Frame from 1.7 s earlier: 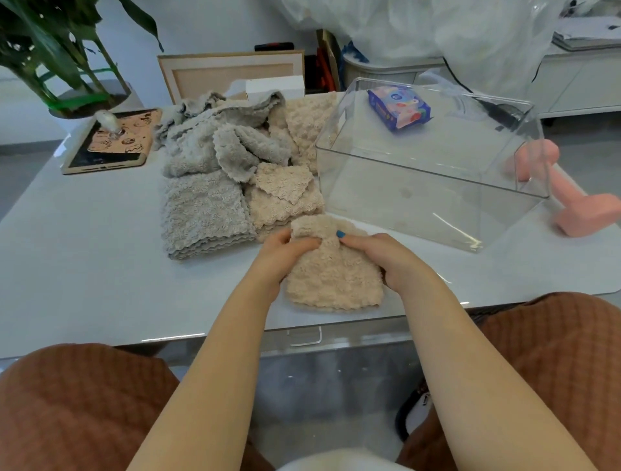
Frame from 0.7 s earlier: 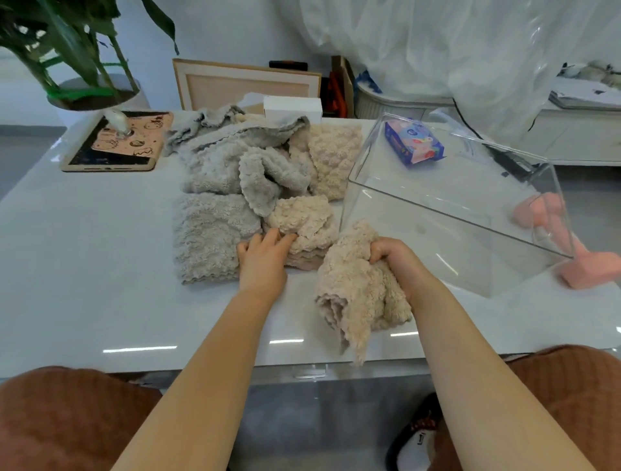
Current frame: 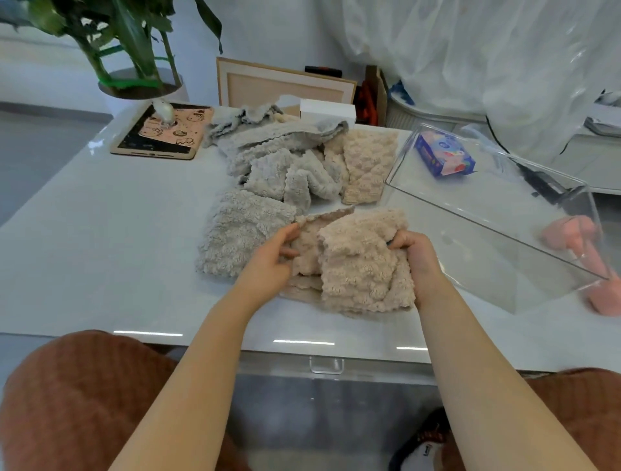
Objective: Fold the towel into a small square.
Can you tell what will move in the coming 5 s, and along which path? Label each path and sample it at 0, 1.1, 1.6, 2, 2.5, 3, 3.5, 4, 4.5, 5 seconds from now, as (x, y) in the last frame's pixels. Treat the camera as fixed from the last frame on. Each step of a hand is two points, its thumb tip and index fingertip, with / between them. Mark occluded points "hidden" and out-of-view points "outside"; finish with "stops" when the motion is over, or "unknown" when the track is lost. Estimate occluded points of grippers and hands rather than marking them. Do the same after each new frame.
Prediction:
beige fluffy towel: (364, 262) (352, 246) (347, 253) (349, 247) (344, 261) (330, 254) (293, 245) (177, 170) (181, 183) (188, 180)
stack of folded beige towels: (309, 257) (332, 302) (332, 302) (332, 302) (332, 302) (324, 301) (294, 298) (178, 221) (187, 224) (196, 220)
stack of folded grey towels: (241, 231) (241, 231) (241, 231) (241, 231) (241, 231) (247, 233) (220, 229) (100, 183) (115, 197) (94, 199)
grey fluffy towel: (296, 178) (296, 178) (296, 178) (296, 178) (296, 178) (296, 178) (296, 178) (296, 178) (296, 178) (281, 184)
left hand: (285, 265)/(300, 223) (337, 220)/(328, 215) (326, 216)/(311, 224) (333, 207)/(318, 206) (330, 251)/(310, 232) (243, 225)/(202, 223) (237, 219)/(232, 224) (66, 155)/(61, 183) (99, 184)/(59, 185) (156, 165)/(151, 152)
right hand: (387, 251)/(365, 234) (367, 239)/(380, 227) (376, 225)/(380, 229) (373, 251)/(388, 239) (358, 277)/(369, 282) (336, 260)/(338, 261) (308, 252)/(311, 254) (213, 188)/(211, 191) (203, 189)/(208, 184) (272, 199)/(275, 179)

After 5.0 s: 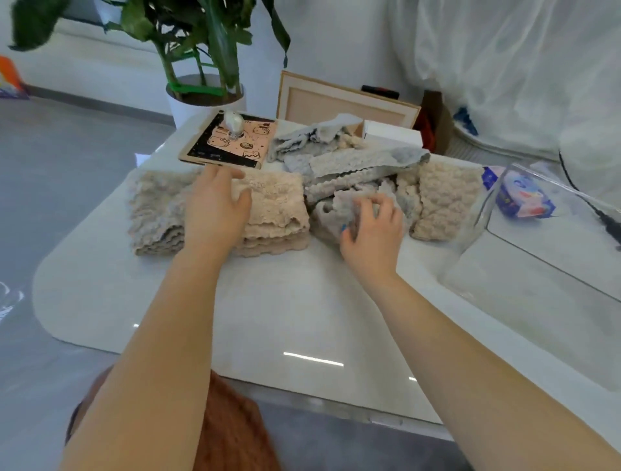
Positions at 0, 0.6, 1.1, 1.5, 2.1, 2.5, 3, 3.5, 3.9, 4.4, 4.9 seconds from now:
grey fluffy towel: (354, 212) (403, 286) (438, 324) (427, 294) (391, 329) (386, 335) (395, 332) (383, 293) (377, 288) (373, 294) (394, 320)
left hand: (244, 184)/(238, 170) (404, 304)/(393, 287) (430, 302)/(419, 272) (395, 268)/(390, 252) (344, 337)/(337, 323) (339, 283)/(316, 266) (360, 322)/(352, 331) (342, 284)/(314, 260) (325, 268)/(298, 238) (326, 296)/(298, 283) (355, 305)/(347, 270)
right hand: (350, 229)/(356, 208) (433, 266)/(438, 272) (470, 318)/(459, 313) (494, 293)/(496, 282) (458, 345)/(460, 348) (474, 318)/(474, 312) (471, 309)/(488, 315) (460, 310)/(468, 307) (459, 303)/(467, 294) (447, 328)/(449, 322) (463, 321)/(461, 296)

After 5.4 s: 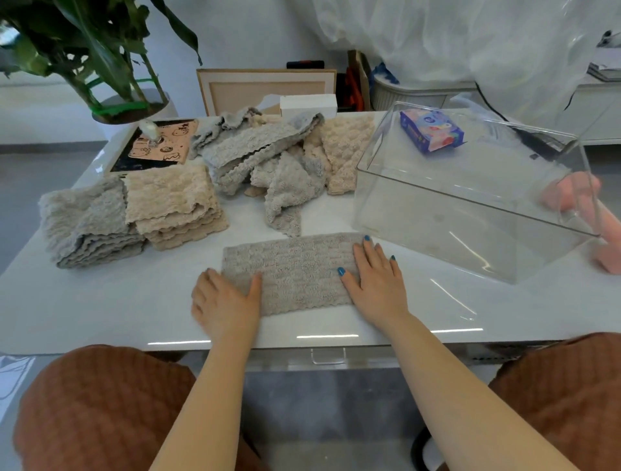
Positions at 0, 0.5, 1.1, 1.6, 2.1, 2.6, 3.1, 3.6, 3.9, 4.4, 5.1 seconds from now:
grey fluffy towel: (296, 274) (331, 268) (340, 262) (259, 236) (101, 189) (74, 186) (100, 199) (104, 205) (76, 196) (83, 202) (83, 202)
grey fluffy towel: (290, 187) (290, 187) (290, 187) (290, 187) (290, 187) (290, 187) (290, 187) (290, 187) (290, 187) (296, 200) (364, 256)
left hand: (259, 274)/(213, 273) (304, 249)/(298, 236) (328, 255)/(305, 260) (242, 221)/(246, 222) (53, 183)/(28, 183) (39, 199)/outside (55, 197)/(50, 204) (58, 211)/(42, 210) (102, 212)/(93, 195) (233, 266)/(236, 239) (338, 263)/(327, 265)
right hand: (345, 269)/(357, 241) (370, 266)/(367, 260) (374, 267)/(379, 270) (285, 249)/(285, 238) (119, 194)/(123, 172) (105, 197)/(83, 177) (126, 216)/(118, 213) (126, 219)/(109, 203) (216, 211)/(206, 194) (298, 247)/(298, 249) (423, 275)/(415, 272)

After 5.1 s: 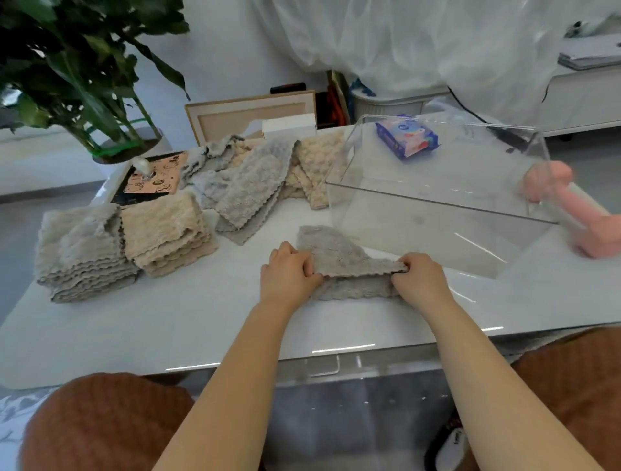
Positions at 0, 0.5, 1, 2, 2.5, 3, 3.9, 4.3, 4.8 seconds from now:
grey fluffy towel: (344, 264) (318, 262) (305, 239) (301, 294) (300, 292) (283, 306) (285, 303) stops
left hand: (319, 273)/(308, 276) (301, 277)/(292, 251) (232, 221)/(239, 214) (237, 283)/(232, 300) (241, 299)/(233, 307) (204, 303)/(201, 317) (208, 300)/(206, 314) (210, 306)/(206, 319) (211, 301)/(205, 313)
right hand: (402, 278)/(394, 275) (343, 239)/(339, 248) (337, 227)/(327, 219) (363, 266)/(365, 268) (361, 274)/(366, 285) (345, 279)/(347, 290) (352, 268)/(359, 277) stops

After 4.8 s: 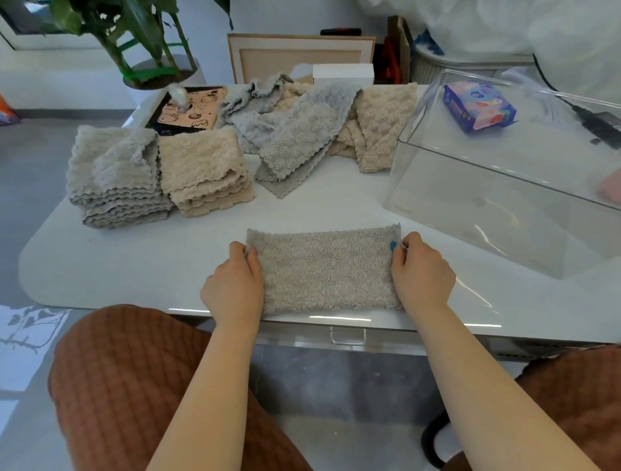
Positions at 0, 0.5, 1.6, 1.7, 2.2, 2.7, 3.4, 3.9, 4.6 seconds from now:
grey fluffy towel: (326, 269) (330, 272) (320, 268) (320, 269) (317, 270) (377, 253) (373, 260) (376, 266) (297, 241)
left hand: (249, 251)/(240, 263) (304, 260)/(292, 233) (274, 229)/(268, 234) (277, 232)/(269, 233) (265, 254)/(245, 266) (403, 263)/(388, 233) (357, 255)/(335, 229) (357, 258)/(349, 228) (275, 230)/(273, 236)
right hand: (404, 242)/(411, 253) (375, 250)/(376, 227) (358, 225)/(354, 227) (358, 228)/(355, 229) (342, 256)/(335, 236) (412, 230)/(396, 250) (404, 248)/(398, 237) (402, 255)/(398, 228) (327, 225)/(331, 237)

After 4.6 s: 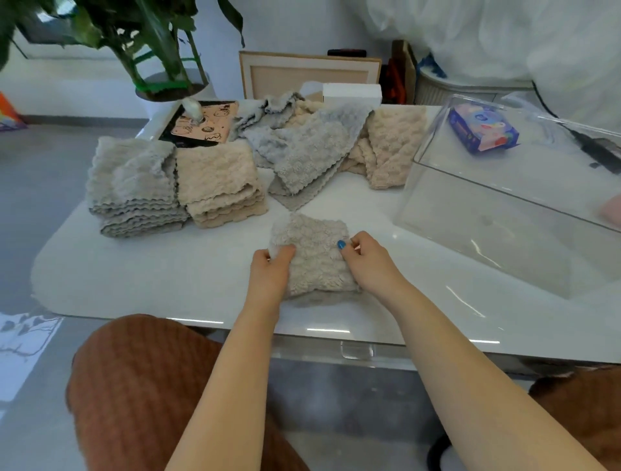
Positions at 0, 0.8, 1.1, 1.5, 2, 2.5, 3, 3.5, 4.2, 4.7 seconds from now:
grey fluffy towel: (313, 255) (161, 258) (167, 259) (168, 257) (156, 264) stops
grey fluffy towel: (315, 153) (315, 153) (315, 153) (315, 153) (319, 155) (326, 193) (344, 207) (359, 221) (354, 244) (337, 226)
left hand: (292, 244)/(289, 250) (128, 263)/(103, 248) (142, 267)/(142, 245) (155, 271)/(153, 247) (244, 264)/(254, 251) (296, 257)/(302, 249) (350, 223)/(346, 230) (337, 256)/(333, 239) (278, 237)/(270, 243) (246, 250)/(250, 232)
right hand: (342, 241)/(346, 252) (195, 252)/(198, 251) (200, 253)/(203, 250) (250, 234)/(253, 223) (293, 215)/(294, 219) (318, 256)/(334, 265) (365, 222)/(367, 195) (408, 220)/(399, 206) (433, 219)/(440, 246) (424, 235)/(443, 253)

